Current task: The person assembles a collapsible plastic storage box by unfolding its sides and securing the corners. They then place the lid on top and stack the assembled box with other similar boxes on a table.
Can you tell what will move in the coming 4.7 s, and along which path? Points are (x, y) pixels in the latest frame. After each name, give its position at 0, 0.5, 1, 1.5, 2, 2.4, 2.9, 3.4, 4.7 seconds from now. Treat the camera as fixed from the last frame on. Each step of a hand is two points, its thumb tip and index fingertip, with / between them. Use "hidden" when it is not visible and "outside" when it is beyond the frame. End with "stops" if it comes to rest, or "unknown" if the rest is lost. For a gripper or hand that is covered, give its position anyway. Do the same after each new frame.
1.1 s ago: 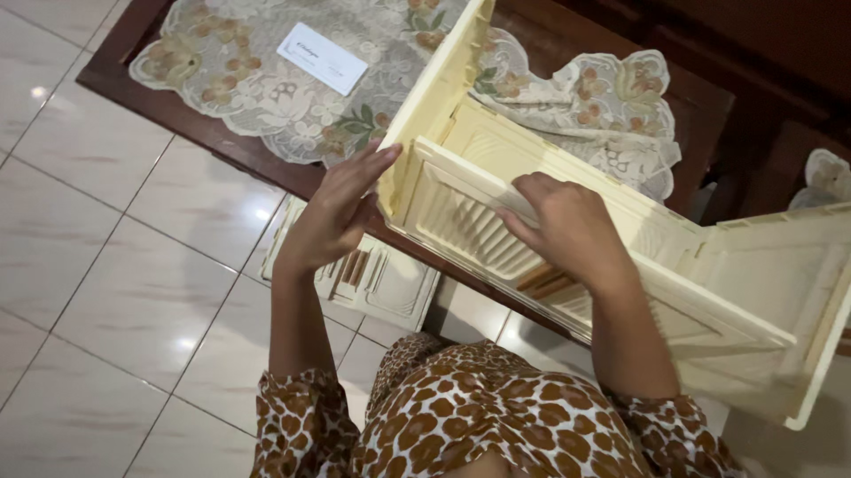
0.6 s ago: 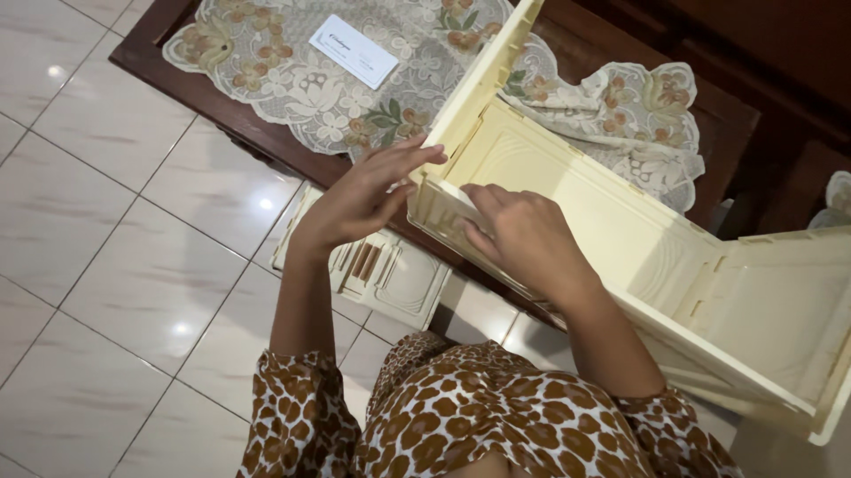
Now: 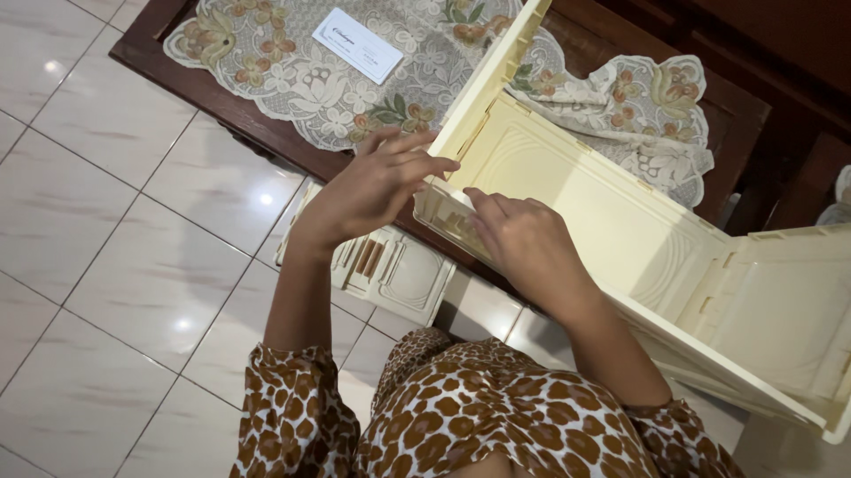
cream collapsible plastic storage box: (625, 250) (623, 249) (637, 230) (583, 203) (580, 202) (589, 206) (593, 207) (597, 208) (589, 206)
left hand: (424, 180)/(456, 165) (422, 173)/(448, 170) (456, 210)/(473, 168) (598, 324)/(611, 290) (688, 401)/(710, 356) (690, 383)/(704, 375) (678, 375)/(711, 371) (688, 383)/(702, 378) (662, 380)/(681, 375)
right hand: (473, 221)/(475, 199) (469, 223)/(471, 198) (489, 238)/(497, 190) (679, 339)/(687, 312) (744, 413)/(760, 395) (717, 410)/(744, 395) (709, 407)/(733, 393) (704, 409)/(728, 390) (691, 418)/(704, 393)

